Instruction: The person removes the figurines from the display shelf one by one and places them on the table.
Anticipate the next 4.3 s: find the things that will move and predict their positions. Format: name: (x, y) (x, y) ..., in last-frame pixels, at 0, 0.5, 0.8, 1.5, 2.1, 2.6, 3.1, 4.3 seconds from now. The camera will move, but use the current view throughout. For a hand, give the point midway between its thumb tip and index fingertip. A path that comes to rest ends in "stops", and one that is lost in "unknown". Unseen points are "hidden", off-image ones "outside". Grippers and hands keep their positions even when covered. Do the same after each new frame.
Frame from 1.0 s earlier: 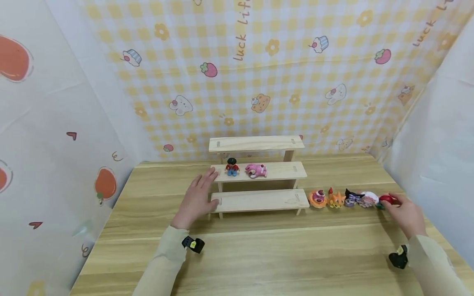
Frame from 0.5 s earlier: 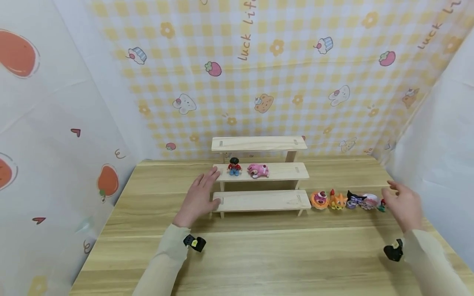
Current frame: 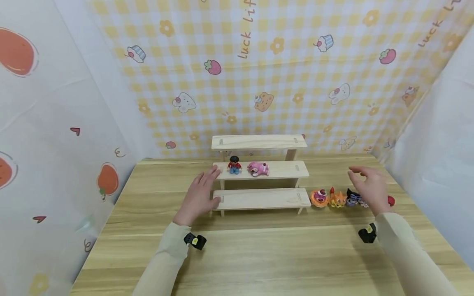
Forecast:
pink bear figurine: (258, 169) (258, 169) (258, 169) (257, 169) (262, 170) (276, 173) (300, 182) (331, 216)
right hand: (350, 171) (316, 165) (291, 163) (261, 165) (265, 166) (280, 169) (305, 178) (336, 212)

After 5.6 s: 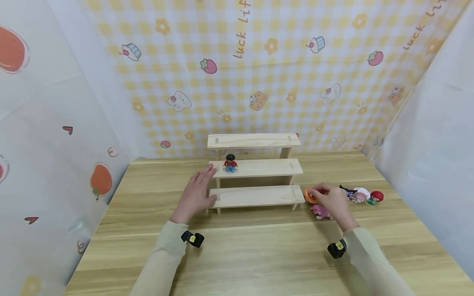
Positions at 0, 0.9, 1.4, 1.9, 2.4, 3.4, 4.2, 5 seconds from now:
boy figurine in red top and blue pants: (230, 163) (230, 163) (230, 163) (230, 164) (244, 163) (315, 171) (345, 198) (343, 203)
right hand: (309, 192) (254, 166) (231, 156) (224, 157) (240, 155) (315, 164) (349, 195) (345, 199)

